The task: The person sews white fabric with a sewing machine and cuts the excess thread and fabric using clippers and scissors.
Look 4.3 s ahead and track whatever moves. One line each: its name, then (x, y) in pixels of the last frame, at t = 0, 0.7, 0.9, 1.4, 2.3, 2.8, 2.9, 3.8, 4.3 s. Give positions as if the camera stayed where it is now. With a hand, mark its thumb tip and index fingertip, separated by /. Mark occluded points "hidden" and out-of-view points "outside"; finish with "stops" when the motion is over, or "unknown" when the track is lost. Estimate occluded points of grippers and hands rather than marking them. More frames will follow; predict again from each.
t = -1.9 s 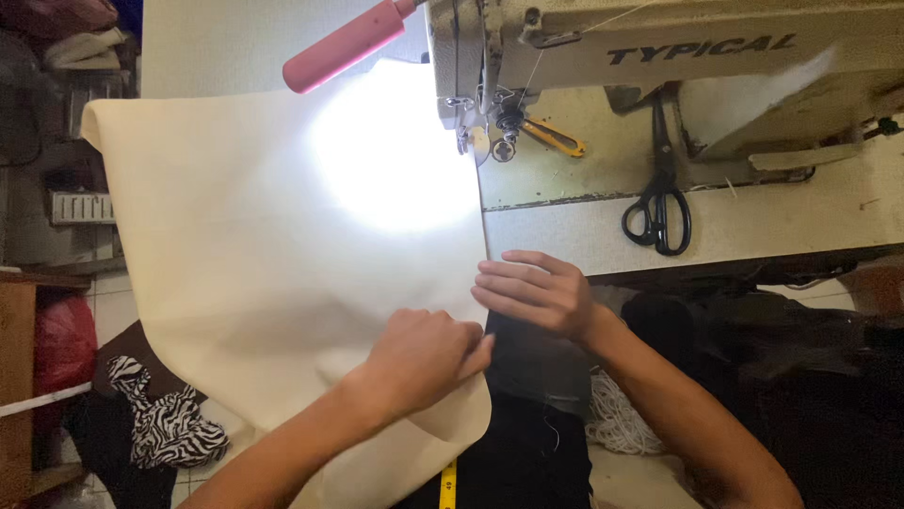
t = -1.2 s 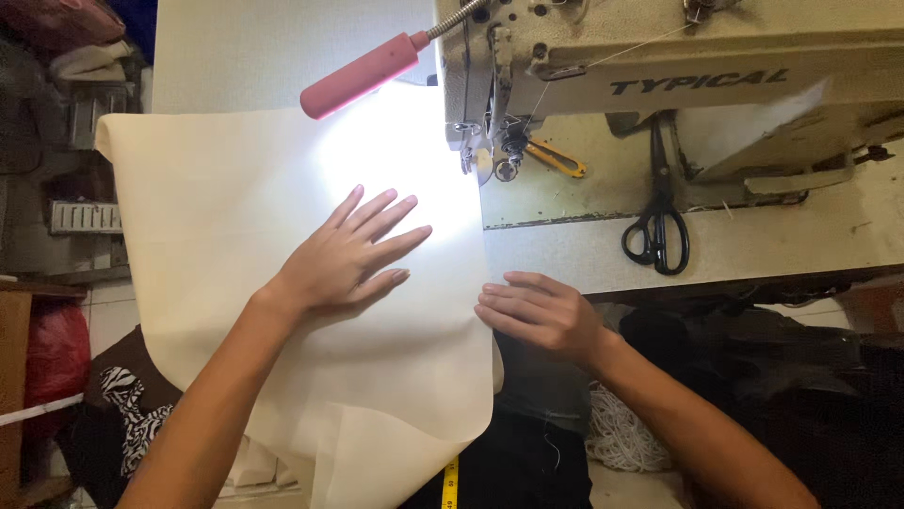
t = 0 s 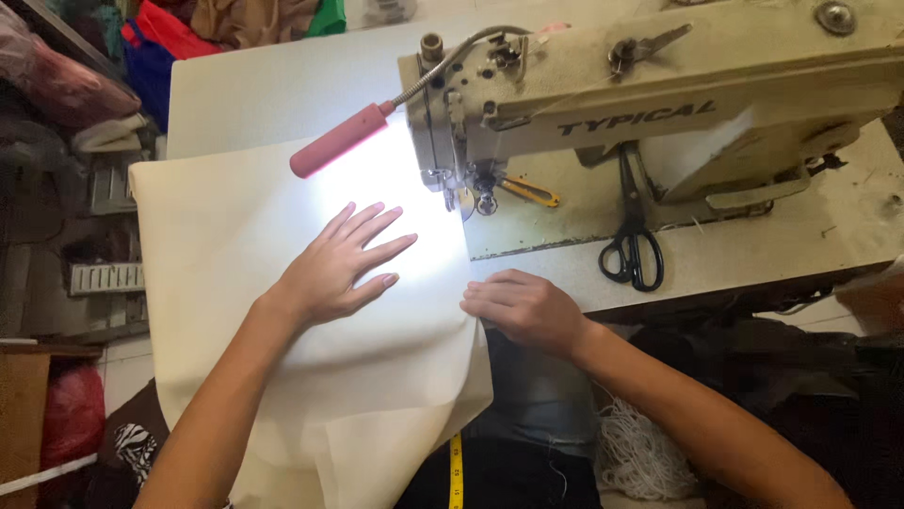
white fabric panel with attached strip: (308, 297) (311, 244) (310, 242) (303, 246) (310, 257) (309, 255) (311, 260) (307, 262) (306, 266)
left hand: (397, 276)/(415, 240) (388, 219)/(406, 188) (384, 213)/(401, 183) (424, 396)/(398, 380) (437, 453)/(407, 468) (432, 453)/(401, 465) (451, 460)/(418, 470) (462, 332)/(438, 339) (435, 261)/(447, 241)
right hand: (474, 312)/(464, 308) (459, 251)/(455, 251) (459, 250)/(451, 246) (457, 382)/(459, 360) (441, 378)/(469, 359) (469, 386)/(462, 367) (464, 395)/(451, 371) (496, 313)/(488, 306) (461, 282)/(451, 279)

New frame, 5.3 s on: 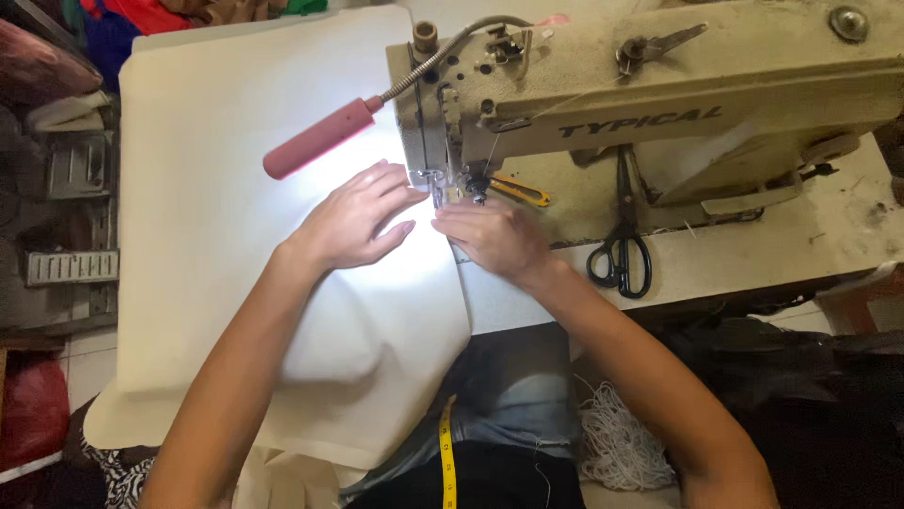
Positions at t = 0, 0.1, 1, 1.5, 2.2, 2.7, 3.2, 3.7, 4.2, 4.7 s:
white fabric panel with attached strip: (280, 233) (282, 234) (283, 242) (277, 239) (288, 256) (273, 239) (279, 240) (279, 245) (282, 236) (284, 215)
left hand: (414, 223)/(422, 196) (413, 224)/(420, 198) (434, 438)/(465, 396) (373, 415)/(356, 392) (458, 470)/(460, 455) (442, 365)/(442, 373) (458, 355)/(453, 370) (438, 319)/(439, 270) (418, 302)/(436, 262) (414, 259)/(430, 219)
right hand: (440, 233)/(433, 230) (440, 235)/(432, 230) (455, 394)/(450, 382) (408, 375)/(401, 367) (462, 417)/(447, 414) (452, 422)/(473, 448) (462, 313)/(442, 307) (460, 324)/(441, 311) (457, 304)/(442, 296) (449, 256)/(437, 250)

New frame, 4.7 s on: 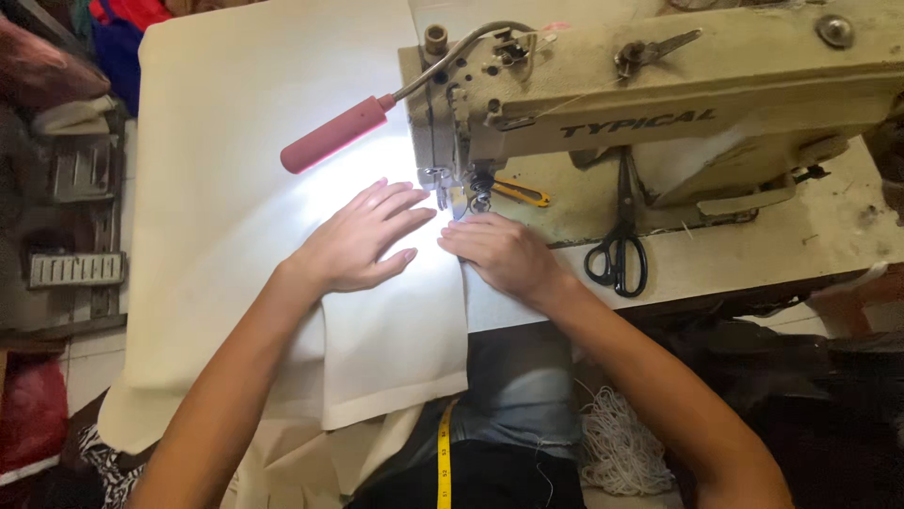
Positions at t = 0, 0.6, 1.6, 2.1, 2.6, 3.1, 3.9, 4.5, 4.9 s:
left hand: (416, 253)/(432, 215) (415, 247)/(422, 211) (317, 299)/(307, 265) (418, 486)/(392, 459) (446, 412)/(440, 405) (467, 391)/(470, 383) (436, 364)/(449, 311) (408, 341)/(433, 293) (409, 316)/(435, 264)
right hand: (451, 252)/(439, 246) (445, 317)/(424, 298) (469, 390)/(463, 385) (476, 330)/(476, 312) (474, 331)/(459, 329) (474, 345)/(473, 349) (475, 353)/(470, 354) (464, 330)/(455, 333) (456, 302)/(455, 304)

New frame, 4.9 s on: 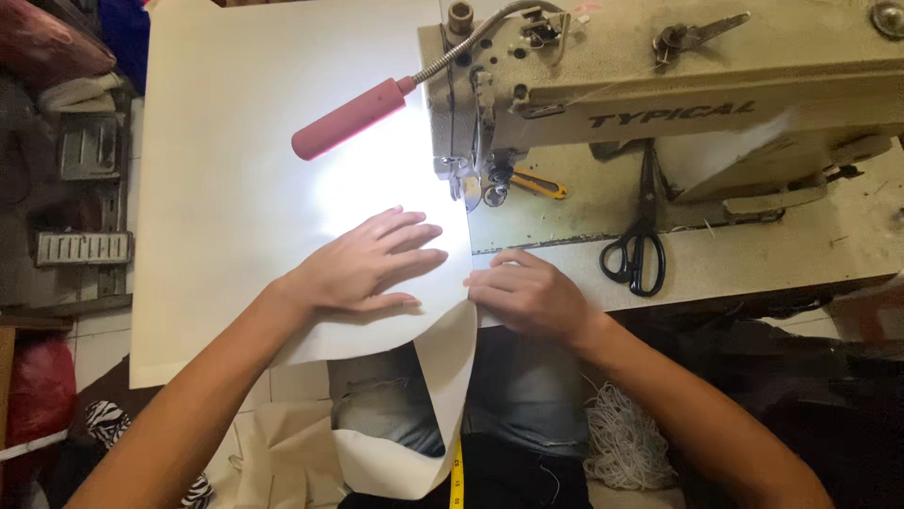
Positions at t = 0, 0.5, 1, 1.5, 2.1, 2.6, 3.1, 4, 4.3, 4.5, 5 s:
white fabric panel with attached strip: (297, 184) (291, 160) (291, 159) (294, 159) (298, 145) (300, 152) (298, 140) (293, 131) (292, 130) (291, 131) (284, 128)
left hand: (421, 307)/(448, 255) (418, 255)/(442, 204) (436, 296)/(448, 243) (444, 289)/(451, 278) (312, 207)/(290, 154) (405, 273)/(433, 241) (403, 254)/(434, 228) (441, 231)/(437, 231) (430, 239)/(440, 236) (431, 245)/(442, 243) (421, 226)/(435, 224)
right hand: (470, 294)/(468, 296) (463, 247)/(460, 247) (462, 291)/(455, 288) (465, 293)/(457, 285) (470, 297)/(460, 287) (472, 304)/(459, 292) (468, 281)/(459, 270) (466, 263)/(452, 249) (464, 264)/(454, 249) (462, 262)/(452, 249) (458, 244)/(447, 233)

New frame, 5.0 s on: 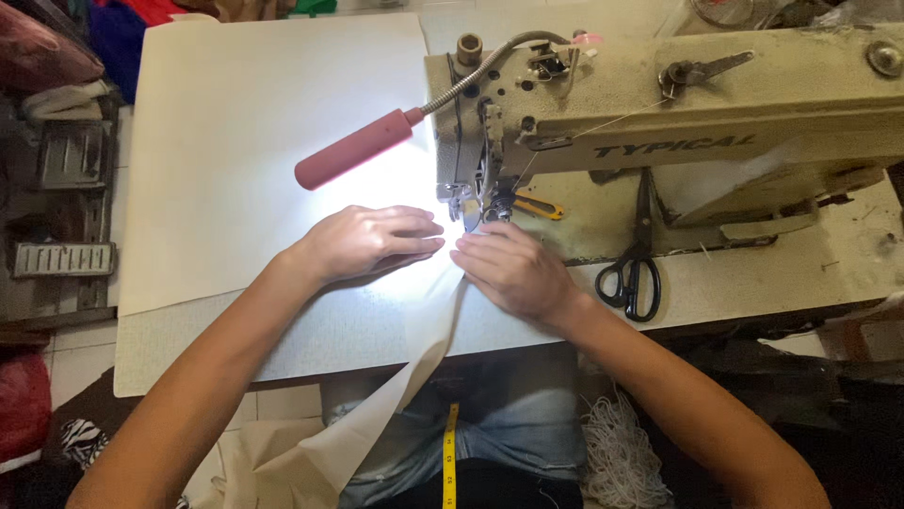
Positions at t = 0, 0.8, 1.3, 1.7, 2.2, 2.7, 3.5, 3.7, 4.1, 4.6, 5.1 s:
white fabric panel with attached strip: (282, 153) (280, 150) (281, 149) (279, 148) (285, 146) (285, 143) (284, 146) (283, 144) (283, 146) (268, 193) (216, 279)
yellow utility knife: (535, 206) (535, 206) (535, 206) (535, 206) (535, 206) (518, 207) (493, 207) (490, 203) (516, 198) (546, 193) (546, 193)
left hand: (421, 252)/(435, 250) (426, 229)/(431, 226) (439, 231)/(440, 222) (435, 232)/(430, 231) (432, 224)/(430, 225) (433, 221)/(430, 221) (433, 222)/(433, 220) (431, 222)/(430, 220) (433, 243)/(429, 241) (369, 446)/(369, 423) outside/(172, 484)
right hand: (459, 270)/(447, 259) (460, 250)/(449, 240) outside unknown

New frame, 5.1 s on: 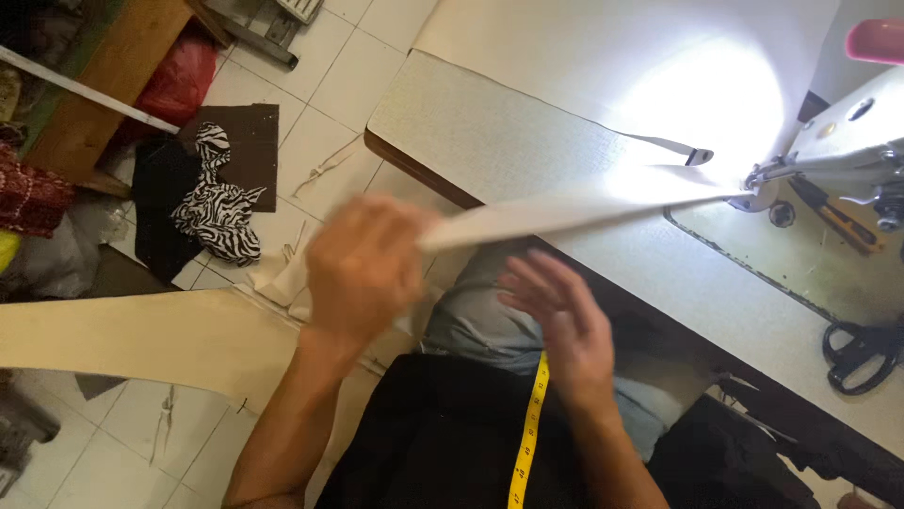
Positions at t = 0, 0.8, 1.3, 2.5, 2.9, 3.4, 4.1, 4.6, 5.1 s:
white fabric panel with attached strip: (636, 64) (694, 3) outside (517, 244) (561, 212) (549, 217) (569, 185) (586, 198) (580, 195)
left hand: (410, 228)/(434, 218) (459, 415)/(506, 316) (483, 40)/(518, 23) outside/(557, 462) (771, 183)/(748, 140) (722, 203)/(727, 154) (629, 292)/(614, 306) (646, 302)/(627, 296) (697, 257)/(730, 236)
right hand: (557, 316)/(531, 258) (660, 329)/(651, 298) (629, 360)/(686, 340) (628, 355)/(596, 353) (646, 369)/(609, 342) (616, 364)/(637, 340) (682, 365)/(661, 361) (744, 310)/(729, 295) (727, 308)/(715, 294)

